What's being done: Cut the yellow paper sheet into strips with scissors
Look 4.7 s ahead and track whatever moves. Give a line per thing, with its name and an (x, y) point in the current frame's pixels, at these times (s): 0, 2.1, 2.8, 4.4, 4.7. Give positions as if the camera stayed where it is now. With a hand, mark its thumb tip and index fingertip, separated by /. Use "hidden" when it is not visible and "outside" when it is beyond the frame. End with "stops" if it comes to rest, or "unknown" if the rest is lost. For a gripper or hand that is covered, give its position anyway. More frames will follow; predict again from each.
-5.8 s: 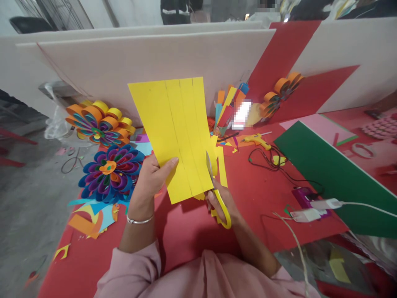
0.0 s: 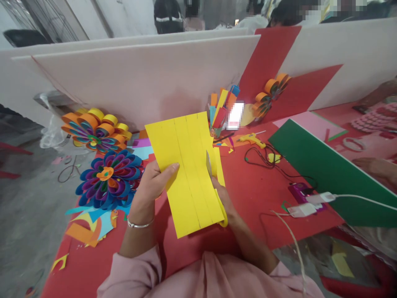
yellow paper sheet with pencil lines: (188, 172) (190, 181) (191, 181) (195, 192) (194, 192)

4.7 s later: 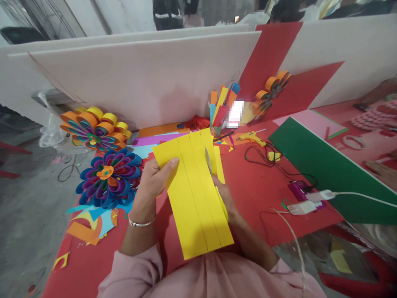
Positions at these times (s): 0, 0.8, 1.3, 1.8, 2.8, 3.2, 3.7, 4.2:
yellow paper sheet with pencil lines: (195, 190) (192, 194) (195, 197) (196, 196) (199, 202) (199, 208) stops
left hand: (178, 159)/(180, 157) (179, 160)/(180, 159) (182, 161)/(183, 160) (182, 161)/(184, 161) (180, 160)/(180, 157) (184, 163)/(183, 161) (183, 162)/(184, 160) (185, 164)/(187, 162)
right hand: (201, 191)/(199, 186) (200, 191)/(199, 185) (201, 187)/(201, 181) (203, 185)/(200, 181) (204, 186)/(202, 184) (204, 182)/(202, 177) stops

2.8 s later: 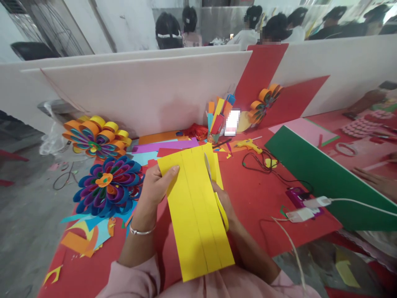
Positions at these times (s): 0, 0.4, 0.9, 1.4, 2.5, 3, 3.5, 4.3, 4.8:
yellow paper sheet with pencil lines: (197, 209) (197, 216) (197, 214) (197, 216) (193, 209) (195, 177) (175, 130) (167, 129) (167, 127)
yellow-handled scissors: (215, 190) (215, 189) (214, 188) (215, 186) (218, 185) (225, 186) (230, 193) (212, 211) (209, 205)
left hand: (179, 167)/(179, 164) (183, 170)/(182, 169) (182, 170)/(183, 167) (184, 171)/(185, 169) (181, 168)/(182, 166) (186, 168)/(186, 165) (177, 162)/(180, 160) (168, 160)/(172, 159) (168, 161)/(172, 158)
right hand: (202, 194)/(201, 191) (202, 189)/(201, 185) (203, 191)/(200, 187) (202, 189)/(201, 184) (208, 185)/(205, 181) (207, 185)/(209, 179) (213, 195)/(215, 178) (202, 213)/(196, 201) (199, 207)/(194, 198)

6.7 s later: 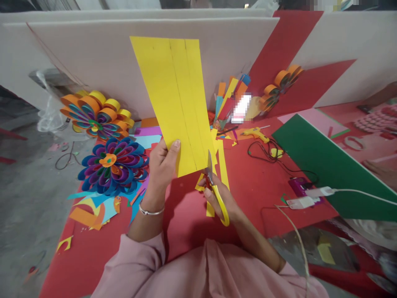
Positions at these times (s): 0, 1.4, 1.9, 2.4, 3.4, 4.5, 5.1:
yellow paper sheet with pencil lines: (179, 105) (182, 109) (183, 109) (182, 110) (182, 112) (181, 114) (183, 116)
right hand: (203, 189)/(200, 172) (205, 187)/(198, 184) (205, 188)/(200, 186) (206, 187)/(199, 180) (206, 185)/(199, 180) (205, 185)/(201, 176) (204, 185)/(214, 159)

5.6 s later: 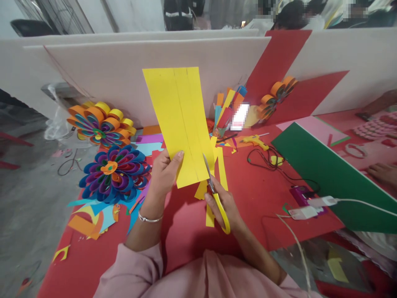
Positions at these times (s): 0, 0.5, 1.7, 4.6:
yellow paper sheet with pencil lines: (181, 126) (187, 129) (187, 127) (190, 146)
right hand: (205, 193)/(203, 174) (206, 192)/(203, 175) (206, 189)/(206, 191) (204, 190)/(201, 187)

